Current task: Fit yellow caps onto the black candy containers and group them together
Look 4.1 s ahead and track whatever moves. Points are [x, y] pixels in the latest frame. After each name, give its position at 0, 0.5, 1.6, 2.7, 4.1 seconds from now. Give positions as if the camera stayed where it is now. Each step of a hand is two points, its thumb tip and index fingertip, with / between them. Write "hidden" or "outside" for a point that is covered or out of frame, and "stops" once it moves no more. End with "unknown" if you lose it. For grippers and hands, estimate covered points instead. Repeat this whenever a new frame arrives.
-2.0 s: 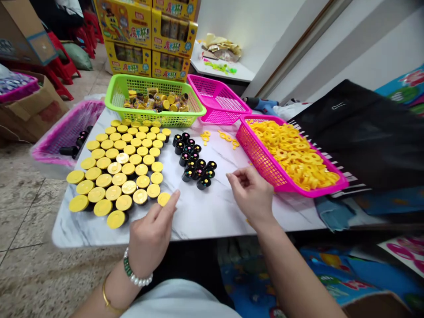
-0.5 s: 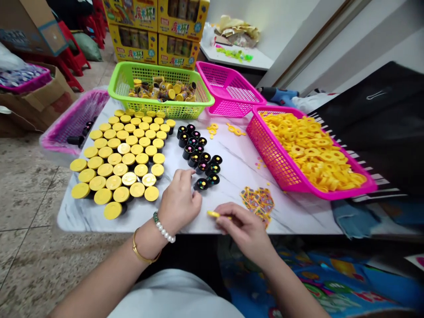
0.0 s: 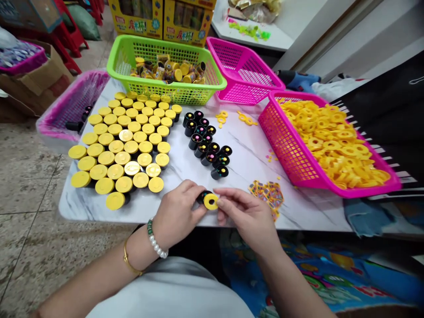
black candy container: [203, 198] [201, 200] [210, 200] [210, 205] [207, 206]
left hand: [203, 204]/[207, 195] [204, 204]/[209, 199] [210, 207]/[218, 199] [212, 192]/[212, 203] [209, 208]/[210, 203]
right hand: [216, 200]/[213, 196] [209, 193]/[210, 194] [219, 192]/[218, 196] [213, 197]/[215, 197] [207, 201]/[212, 198]

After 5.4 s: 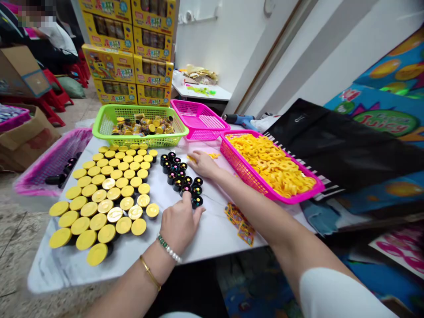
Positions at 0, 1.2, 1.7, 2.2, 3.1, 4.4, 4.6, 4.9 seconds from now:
black candy container: [197, 201] [180, 236] [181, 238] [183, 237] [180, 230] [176, 233] [175, 226] [178, 231]
yellow flip cap: [191, 159] [192, 230] [178, 240] [179, 236] [182, 236] [174, 230] [174, 224] [175, 234]
left hand: [200, 209]/[191, 200] [181, 242]/[181, 229] [186, 241]/[184, 233] [188, 244]/[186, 237] [177, 239]/[177, 230] [180, 238]/[182, 231] [178, 232]/[181, 233] [186, 241]/[183, 230]
right hand: [187, 163]/[187, 159] [198, 239]/[182, 229] [180, 238]/[181, 232] [180, 231]/[184, 228] [182, 230]/[189, 232] [176, 222]/[182, 226] [179, 220]/[184, 226] [177, 224]/[181, 226]

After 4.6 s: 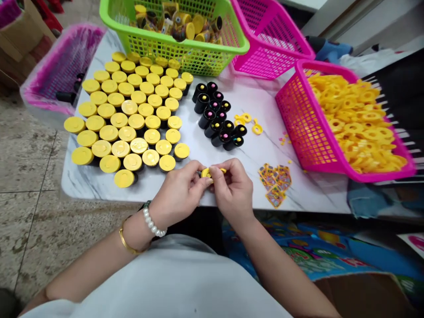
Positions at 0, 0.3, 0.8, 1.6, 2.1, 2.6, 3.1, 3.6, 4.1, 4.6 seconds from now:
black candy container: [204, 176] [205, 182] [206, 186] [206, 187] [210, 191] [210, 188] [210, 187] [216, 182] [209, 188] [212, 186]
yellow flip cap: [207, 173] [210, 182] [210, 186] [210, 184] [212, 187] [213, 185] [213, 184] [224, 186] [220, 184] [227, 172]
left hand: [209, 183]/[210, 184] [213, 192]/[211, 181] [216, 195]/[208, 184] [215, 190]/[211, 186] [212, 180]/[211, 189] [213, 179]/[210, 187] [217, 196]/[216, 178] [213, 196]/[212, 171] [212, 195]/[216, 187] [218, 199]/[208, 189]
right hand: [212, 171]/[216, 178] [211, 175]/[212, 177] [211, 177]/[216, 183] [211, 179]/[216, 179] [213, 175]/[216, 187] [218, 176]/[216, 185] [218, 179]/[214, 182] [227, 179]/[226, 179] [224, 175]/[221, 175] [240, 170]/[245, 159]

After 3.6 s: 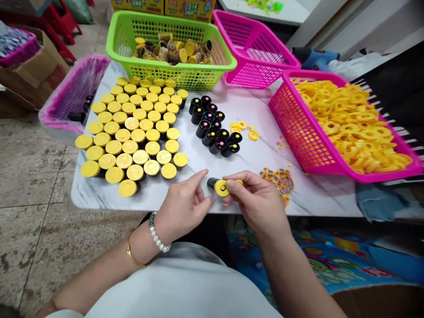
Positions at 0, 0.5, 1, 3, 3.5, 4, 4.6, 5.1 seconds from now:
black candy container: [214, 184] [209, 190] [213, 188] hidden [236, 241] [352, 190] [363, 189] [364, 203]
yellow flip cap: [222, 187] [218, 185] [226, 174] stops
left hand: [213, 198]/[211, 173] [212, 197]/[215, 189] [218, 200]/[208, 191] unknown
right hand: [225, 180]/[225, 180] [221, 177]/[219, 177] [238, 171]/[243, 161] [265, 202]/[249, 202] [224, 238]/[221, 205] [333, 186]/[347, 184] [343, 180]/[367, 180] [348, 201]/[366, 194]

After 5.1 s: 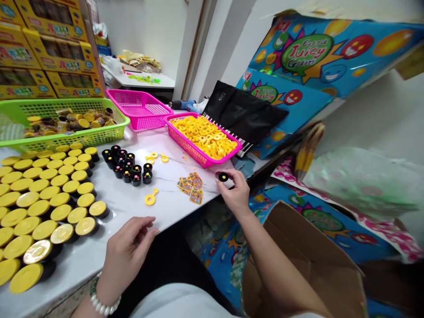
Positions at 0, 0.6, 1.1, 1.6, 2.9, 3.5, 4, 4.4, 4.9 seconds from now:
black candy container: [224, 178] [174, 235] [211, 177] [236, 137] [230, 141] stops
yellow flip cap: [150, 199] [150, 199] [150, 199] [150, 199] [150, 199] [155, 210] [144, 220] [139, 225] [139, 224]
black candy container: [147, 178] [147, 178] [147, 178] [147, 178] [149, 177] [139, 223] [142, 227] [140, 229] [137, 229]
left hand: [155, 230]/[154, 222] [164, 247]/[167, 235] [157, 264]/[165, 263] [140, 242]/[142, 236] [140, 230]/[139, 221] [143, 229]/[139, 215] [145, 231]/[142, 223] [145, 227]/[143, 224] [139, 223]/[143, 228]
right hand: [219, 181]/[222, 174] [174, 238]/[162, 229] [170, 272]/[158, 257] [231, 139]/[237, 130] [145, 180]/[148, 169] [153, 207]/[155, 209] [142, 218]/[150, 226] [134, 222]/[144, 221] [134, 221]/[145, 220]

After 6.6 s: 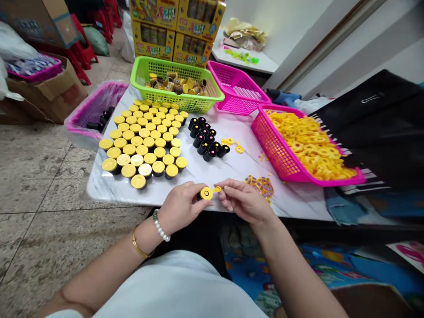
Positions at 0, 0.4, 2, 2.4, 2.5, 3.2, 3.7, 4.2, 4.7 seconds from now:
yellow flip cap: [207, 193] [207, 194] [91, 106] [108, 113] [110, 111] hidden hidden hidden hidden
black candy container: [203, 195] [204, 197] [91, 112] [107, 117] [108, 114] hidden hidden hidden hidden
yellow flip cap: [239, 148] [239, 148] [241, 144] [239, 148] [242, 147] [246, 142] [240, 149] [243, 163] hidden
yellow flip cap: [228, 141] [228, 141] [228, 141] [228, 141] [228, 141] [228, 141] [228, 140] [234, 148] [234, 145]
left hand: [210, 201]/[210, 193] [208, 199]/[207, 196] [99, 112]/[96, 109] [113, 119]/[106, 113] [107, 117]/[99, 113] [215, 207]/[221, 212] [211, 204]/[214, 206] stops
right hand: [222, 185]/[218, 187] [197, 189]/[207, 186] [242, 146]/[242, 152] [239, 142]/[241, 142] [237, 149]/[238, 147] [246, 145]/[241, 143] [231, 144]/[229, 139] [236, 152]/[236, 147] [216, 157]/[213, 155]

